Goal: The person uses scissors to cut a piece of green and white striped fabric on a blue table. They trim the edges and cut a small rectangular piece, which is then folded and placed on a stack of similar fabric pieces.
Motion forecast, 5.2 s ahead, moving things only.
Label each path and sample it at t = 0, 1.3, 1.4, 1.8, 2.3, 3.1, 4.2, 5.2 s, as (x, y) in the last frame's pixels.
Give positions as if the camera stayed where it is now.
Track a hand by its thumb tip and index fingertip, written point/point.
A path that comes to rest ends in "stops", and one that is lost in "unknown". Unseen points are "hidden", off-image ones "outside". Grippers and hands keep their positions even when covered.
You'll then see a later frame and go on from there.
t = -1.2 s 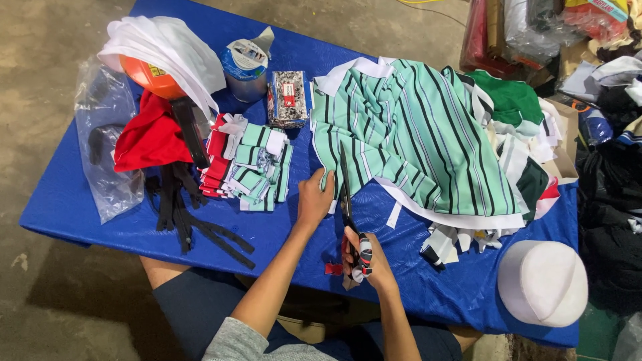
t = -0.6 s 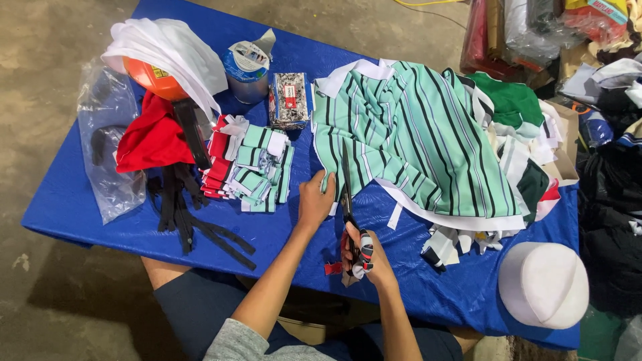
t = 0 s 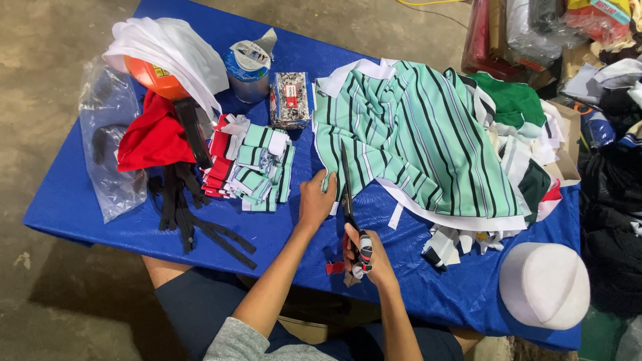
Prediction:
black scissors with wrapped handles: (351, 219) (371, 252) (371, 255) (368, 244) (368, 228) (366, 229) (337, 255) (336, 254)
left hand: (331, 174)/(331, 176) (325, 182)/(315, 174) (323, 190)/(310, 207) (335, 177)/(320, 174) (335, 180)/(317, 179) (334, 173)/(332, 161) (321, 205)/(310, 182) (319, 208)/(310, 183)
right hand: (335, 260)/(341, 249) (363, 266)/(376, 286) (365, 273)/(377, 295) (366, 262)/(377, 286) (369, 245)/(378, 265) (375, 252)/(372, 265) (339, 279)/(334, 297) (337, 276)/(334, 294)

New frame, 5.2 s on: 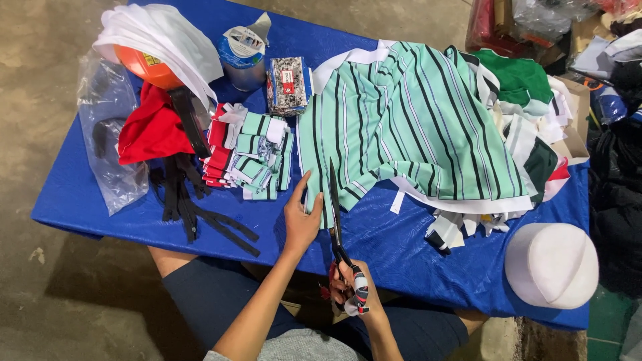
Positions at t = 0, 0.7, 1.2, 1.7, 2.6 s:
left hand: (319, 195)/(309, 171) (319, 195)/(308, 170) (320, 196)/(309, 171) (324, 201)/(321, 180) (323, 199)/(313, 175)
right hand: (338, 262)/(336, 280) (335, 261)/(342, 284) (335, 262)/(346, 283) (326, 256)/(332, 277) (339, 251)/(336, 271)

